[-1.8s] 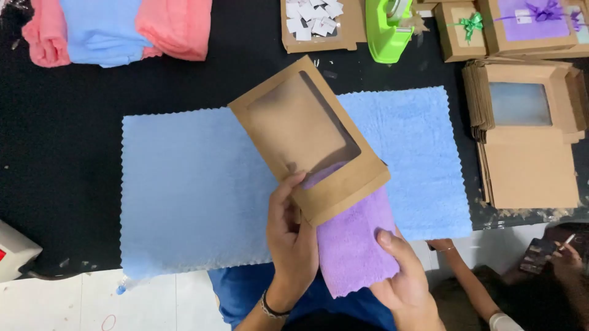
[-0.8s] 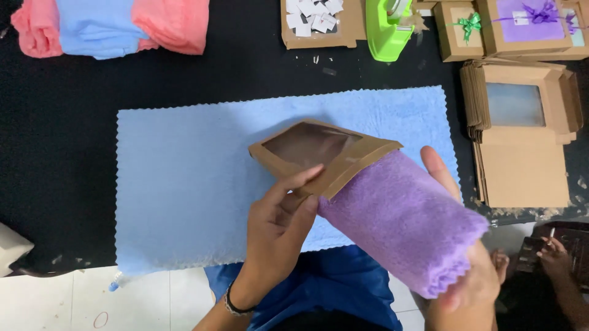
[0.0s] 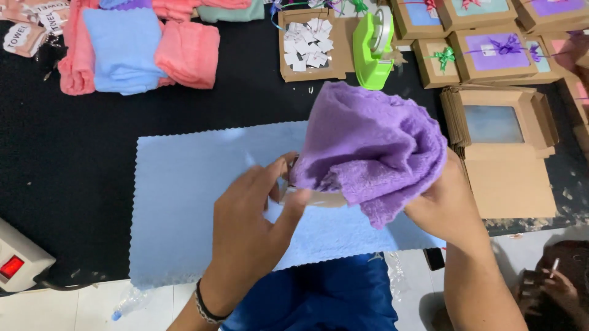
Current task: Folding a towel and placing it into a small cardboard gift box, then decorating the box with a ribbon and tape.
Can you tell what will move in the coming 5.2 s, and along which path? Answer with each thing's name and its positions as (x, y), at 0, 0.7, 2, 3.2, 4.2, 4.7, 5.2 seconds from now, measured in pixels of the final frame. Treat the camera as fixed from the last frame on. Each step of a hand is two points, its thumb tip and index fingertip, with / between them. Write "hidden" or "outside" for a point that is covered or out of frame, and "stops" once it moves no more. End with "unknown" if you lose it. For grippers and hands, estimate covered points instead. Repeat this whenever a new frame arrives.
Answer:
cardboard gift box with window: (322, 196) (296, 194) (300, 192) (286, 189) (278, 193) (300, 190) (301, 182)
purple towel: (370, 152) (355, 174) (345, 180) (354, 177) (307, 168) (303, 169) (301, 172)
left hand: (306, 190)/(296, 157) (306, 192)/(301, 175) (297, 193)/(296, 180) (311, 203)/(302, 187) (307, 221)/(265, 126) (281, 175)/(287, 149) (267, 174)/(278, 183)
right hand: (382, 189)/(396, 178) (367, 186)/(376, 168) (363, 188)/(366, 169) (359, 196)/(363, 147) (329, 184)/(323, 154) (331, 182)/(312, 145) (326, 189)/(319, 170)

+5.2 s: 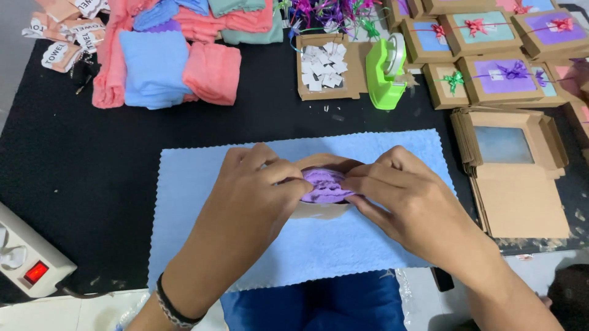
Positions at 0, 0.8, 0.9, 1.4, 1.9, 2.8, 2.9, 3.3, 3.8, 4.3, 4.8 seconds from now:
cardboard gift box with window: (324, 195) (332, 201) (332, 205) (333, 146) (334, 146) (330, 142) (325, 129) (313, 122) (322, 135) (322, 135) (309, 125)
purple towel: (324, 186) (328, 204) (328, 208) (330, 142) (331, 139) (325, 133) (321, 122) (312, 118) (320, 130) (321, 131) (310, 117)
left hand: (290, 186)/(301, 195) (284, 210)/(300, 216) (292, 215)/(300, 221) (306, 165)/(305, 183) (309, 169)/(309, 183) (315, 140)/(307, 122) (312, 126)/(302, 99) (306, 89)/(290, 92) (331, 133)/(319, 127) (330, 119)/(323, 129) (297, 94)/(323, 106)
right hand: (348, 203)/(342, 184) (359, 221)/(349, 205) (360, 220)/(354, 209) (365, 165)/(360, 168) (364, 171)/(365, 180) (370, 178)/(370, 185) (368, 180)/(369, 183) (376, 126)/(371, 122) (341, 143)/(338, 140) (333, 146)/(329, 143) (336, 143)/(325, 140)

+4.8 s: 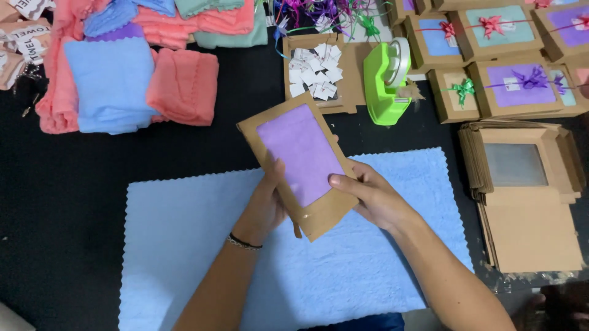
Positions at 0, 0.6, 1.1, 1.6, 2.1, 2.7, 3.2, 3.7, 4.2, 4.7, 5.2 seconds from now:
cardboard gift box with window: (298, 164) (247, 150) (245, 143) (239, 144) (265, 153) (276, 158) (276, 158) (297, 170) (297, 174) (302, 178) (304, 177)
purple towel: (299, 154) (244, 139) (241, 135) (236, 138) (261, 145) (271, 150) (269, 146) (294, 155) (294, 157) (298, 161) (301, 162)
small white label: hidden hidden hidden hidden (316, 178) (303, 170) (292, 164) (300, 156) (302, 154) (299, 154) (298, 150)
left hand: (282, 137)/(314, 149) (225, 139)/(264, 117) (195, 135)/(265, 122) (186, 136)/(244, 114) (221, 145)/(274, 128) (226, 144)/(287, 128) (237, 147)/(294, 126) (272, 167)/(314, 141) (260, 170)/(335, 154) (264, 175)/(335, 155) (271, 176)/(338, 157)
right hand: (330, 179)/(318, 172) (334, 109)/(335, 98) (332, 98)/(337, 97) (351, 112)/(353, 109) (328, 181)/(325, 184) (305, 179)/(301, 189) (304, 189)/(305, 202) (320, 221)/(302, 164) (329, 232)/(327, 242) (305, 215)/(302, 179) (318, 224)/(298, 184)

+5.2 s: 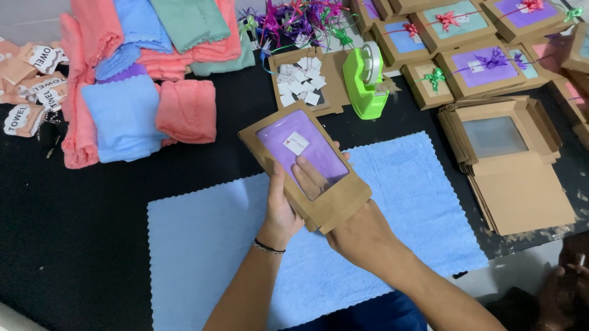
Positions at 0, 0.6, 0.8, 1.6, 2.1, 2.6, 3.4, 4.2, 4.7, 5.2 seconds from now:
cardboard gift box with window: (305, 164) (305, 164) (288, 157) (316, 160) (333, 153) (332, 141) (337, 160) (328, 165) (333, 163) (316, 139)
purple towel: (300, 152) (302, 152) (284, 148) (314, 154) (331, 143) (332, 144) (338, 170) (326, 169) (333, 158) (320, 127)
small white label: (295, 143) (296, 141) (274, 134) (311, 143) (327, 132) hidden hidden hidden hidden hidden
left hand: (276, 165)/(331, 144) (277, 162)/(332, 144) (267, 151)/(308, 127) (322, 153)/(310, 141) (331, 170)/(289, 130) (298, 164)/(301, 124) (312, 172)/(325, 148) (334, 184)/(328, 145) (327, 158)/(337, 142) (309, 122)/(331, 110)
right hand: (324, 209)/(300, 170) (330, 213)/(301, 172) (348, 235)/(311, 198) (325, 163)/(317, 151) (343, 157)/(344, 129) (390, 137)/(353, 124) (363, 163)/(355, 149) (361, 173)/(356, 165) (363, 157)/(361, 143) (352, 132)/(335, 106)

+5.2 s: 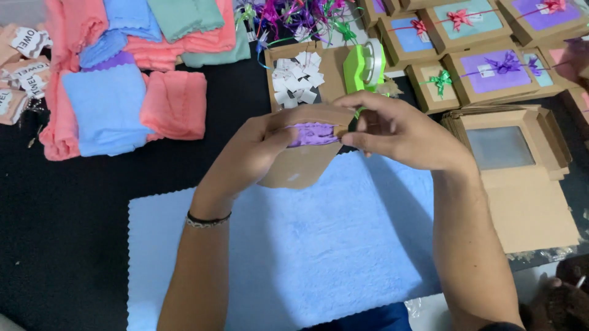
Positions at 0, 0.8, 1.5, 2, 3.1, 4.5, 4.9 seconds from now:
cardboard gift box with window: (306, 147) (291, 153) (304, 157) (305, 158) (304, 163) (304, 166) (304, 156)
purple towel: (311, 135) (295, 140) (304, 146) (304, 144) (287, 145) hidden hidden
left hand: (297, 130)/(324, 117) (288, 149)/(296, 124) (316, 165)/(297, 113) (316, 158)/(300, 128) (303, 151)/(292, 116) (295, 148)/(295, 135) (303, 149)/(297, 130)
right hand: (345, 142)/(328, 112) (341, 136)/(329, 124) (344, 137)/(339, 126) (342, 145)/(337, 132) (338, 144)/(336, 135) (322, 144)/(320, 133) (328, 138)/(327, 121)

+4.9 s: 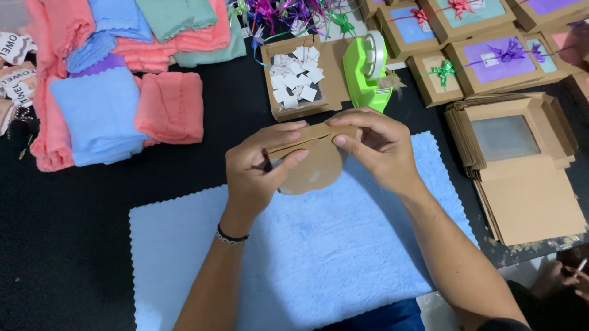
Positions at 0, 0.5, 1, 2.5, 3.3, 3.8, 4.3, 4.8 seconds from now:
cardboard gift box with window: (309, 158) (311, 159) (312, 156) (295, 134) (307, 122) (313, 200) (317, 205) (329, 208)
purple towel: hidden hidden hidden (295, 134) (308, 122) (313, 200) (316, 205) (329, 206)
small white label: hidden hidden hidden (279, 131) (297, 125) (300, 209) (301, 211) (309, 213)
blue ribbon bow: (257, 41) (257, 41) (257, 41) (257, 41) (257, 41) (257, 41) (262, 38) (304, 105)
left hand: (309, 151)/(302, 133) (309, 154)/(303, 140) (323, 164)/(313, 130) (243, 123)/(242, 116) (268, 129)/(259, 121) (242, 111)/(245, 117) (271, 55)/(262, 46) (332, 140)/(338, 117)
right hand: (333, 139)/(331, 121) (332, 140)/(331, 128) (342, 141)/(343, 133) (344, 113)/(329, 116) (348, 111)/(338, 112) (341, 175)/(335, 175) (342, 177)/(346, 180) (363, 106)/(339, 117)

